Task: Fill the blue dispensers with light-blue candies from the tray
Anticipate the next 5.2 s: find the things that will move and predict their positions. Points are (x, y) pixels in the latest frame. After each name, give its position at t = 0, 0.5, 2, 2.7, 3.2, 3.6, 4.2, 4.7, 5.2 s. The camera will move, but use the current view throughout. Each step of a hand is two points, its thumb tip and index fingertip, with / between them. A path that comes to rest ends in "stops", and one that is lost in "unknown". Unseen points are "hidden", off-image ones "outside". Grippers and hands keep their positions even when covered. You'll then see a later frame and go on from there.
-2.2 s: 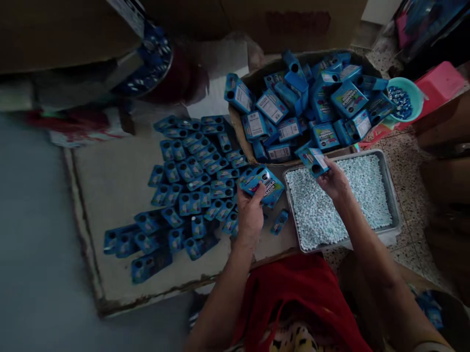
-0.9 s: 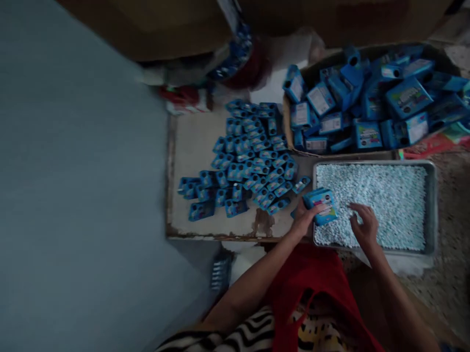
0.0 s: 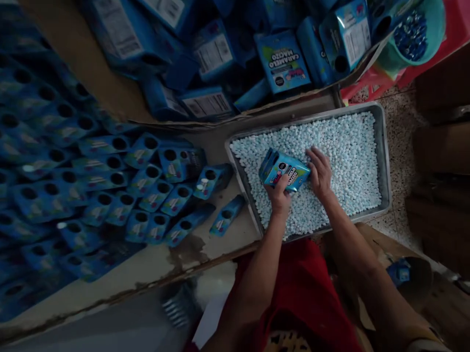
blue candy dispenser: (273, 163) (292, 168) (271, 172) (289, 168) (285, 179) (283, 189) (281, 164) (275, 173) (278, 186)
blue candy dispenser: (288, 174) (304, 182) (280, 183) (302, 180) (290, 192) (287, 200) (290, 175) (283, 185) (282, 199)
handful of light-blue candies: hidden (335, 177) hidden (324, 181) (326, 191) (308, 191) hidden hidden (303, 191)
left hand: (290, 171)/(285, 164) (312, 196)/(289, 169) (290, 190)/(266, 170) (311, 186)/(286, 162) (288, 199)/(282, 172) (287, 206)/(284, 179) (296, 183)/(277, 159) (285, 190)/(272, 168) (277, 205)/(278, 180)
right hand: (313, 163)/(306, 151) (341, 165)/(335, 166) (328, 200)/(334, 186) (334, 169)/(329, 170) (339, 176)/(322, 181) (333, 180)/(300, 185) (296, 153)/(299, 144) (310, 163)/(311, 169) (326, 172)/(306, 189)

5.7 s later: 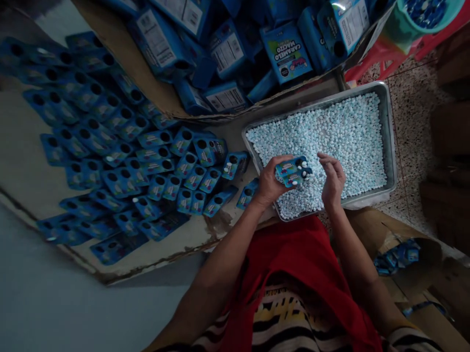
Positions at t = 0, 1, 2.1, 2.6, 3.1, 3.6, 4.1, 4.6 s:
blue candy dispenser: (290, 167) (294, 172) (298, 150) (283, 151) (272, 154) stops
handful of light-blue candies: (315, 163) (328, 159) (326, 138) (333, 149) (340, 161) (340, 160) hidden hidden
left hand: (299, 181)/(288, 158) (306, 197)/(291, 164) (300, 158)/(296, 144) (287, 157)/(284, 144) (272, 163)/(266, 150) (304, 185)/(297, 171) (304, 179)/(298, 169) (292, 181)/(290, 171)
right hand: (328, 168)/(319, 167) (335, 138)/(332, 148) (346, 111)/(330, 141) (348, 123)/(338, 143) (338, 146)/(340, 151) (343, 143)/(340, 151) (314, 160)/(313, 169) (352, 157)/(331, 157)

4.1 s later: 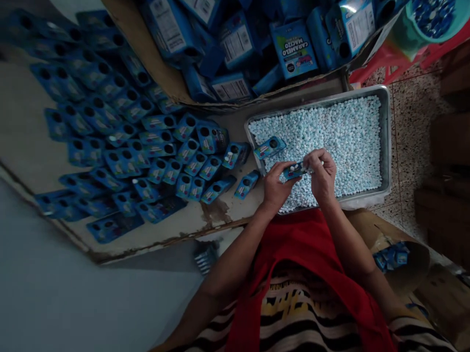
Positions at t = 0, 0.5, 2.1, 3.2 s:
blue candy dispenser: (270, 148) (270, 148) (189, 144) hidden
blue candy dispenser: (293, 171) (287, 171) (50, 197) hidden
left hand: (300, 174)/(295, 164) (289, 176)/(287, 165) (76, 187)/(55, 186) (152, 80)/(182, 83)
right hand: (310, 155)/(309, 164) (346, 155)/(327, 154) (161, 118)/(174, 116) (273, 85)/(277, 88)

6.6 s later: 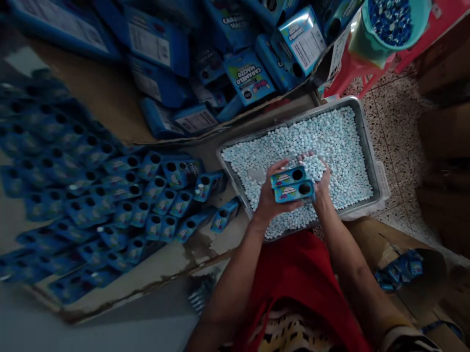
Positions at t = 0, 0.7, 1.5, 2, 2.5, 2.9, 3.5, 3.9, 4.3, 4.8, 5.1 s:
blue candy dispenser: (289, 177) (275, 182) (277, 185) (289, 166) (277, 180) (274, 181) (273, 182) (264, 172) (274, 159) (266, 179) (265, 181)
blue candy dispenser: (295, 192) (280, 194) (286, 193) (301, 178) (283, 191) (279, 191) (278, 192) (273, 181) (282, 168) (274, 189) (270, 191)
handful of light-blue candies: (314, 167) (297, 182) (311, 180) (316, 180) (305, 183) (300, 173) hidden hidden hidden (308, 170) (275, 184)
left hand: (305, 203)/(291, 171) (288, 199)/(276, 177) (291, 195)/(274, 178) (312, 182)/(286, 159) (288, 196)/(276, 174) (275, 198)/(270, 173) (290, 195)/(275, 172) (281, 186)/(261, 167) (288, 172)/(268, 156) (281, 195)/(262, 173) (275, 195)/(261, 176)
right hand: (322, 156)/(302, 156) (317, 168)/(292, 166) (320, 185)/(327, 171) (325, 170)/(318, 166) (316, 170)/(305, 178) (319, 153)/(307, 162) (277, 188)/(270, 188) (339, 154)/(336, 150) (301, 153)/(303, 144) (312, 152)/(308, 161) (280, 166)/(273, 178)

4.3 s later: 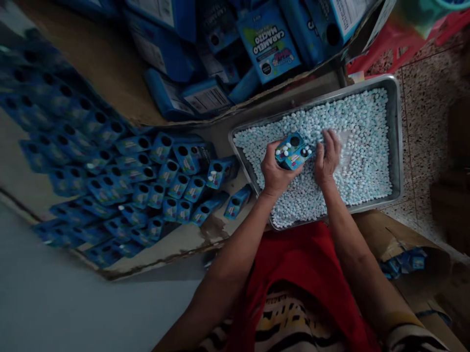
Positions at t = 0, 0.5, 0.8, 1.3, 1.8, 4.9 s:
blue candy dispenser: (289, 147) (280, 169) (278, 170) (284, 170) (282, 174) hidden
blue candy dispenser: (297, 157) (287, 180) (283, 182) (289, 182) (289, 186) hidden
handful of light-blue candies: hidden (325, 162) (293, 179) hidden hidden hidden
left hand: (303, 162)/(283, 144) (294, 187)/(275, 162) (288, 186)/(274, 165) (291, 188)/(283, 162) (301, 199)/(278, 168) (110, 17)/outside
right hand: (320, 142)/(323, 132) (333, 143)/(326, 152) (301, 160)/(292, 172) (342, 171)/(326, 159) (315, 184)/(314, 171) outside

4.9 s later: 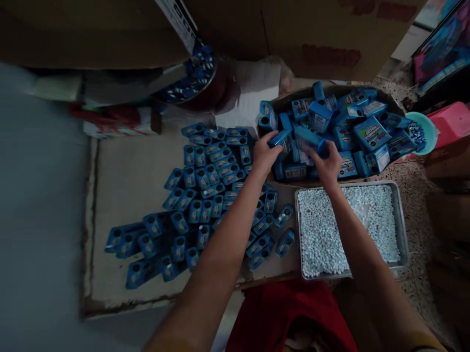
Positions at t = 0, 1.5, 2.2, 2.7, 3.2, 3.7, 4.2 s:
blue candy dispenser: (280, 140) (311, 222) (311, 227) (329, 216) (333, 217) (331, 225) (330, 228)
blue candy dispenser: (311, 142) (319, 229) (318, 236) (338, 226) (336, 229) (333, 236) (333, 238)
handful of light-blue candies: hidden hidden hidden hidden (359, 229) (370, 235) (359, 234)
left hand: (284, 146)/(279, 133) (325, 235)/(316, 227) (331, 239)/(317, 227) (345, 229)/(334, 219) (345, 238)/(329, 217) (338, 242)/(331, 221) (339, 244)/(331, 221)
right hand: (310, 148)/(319, 145) (340, 239)/(339, 222) (373, 236)/(379, 226) (359, 230)/(355, 216) (371, 222)/(355, 212) (386, 229)/(364, 220) (373, 231)/(349, 226)

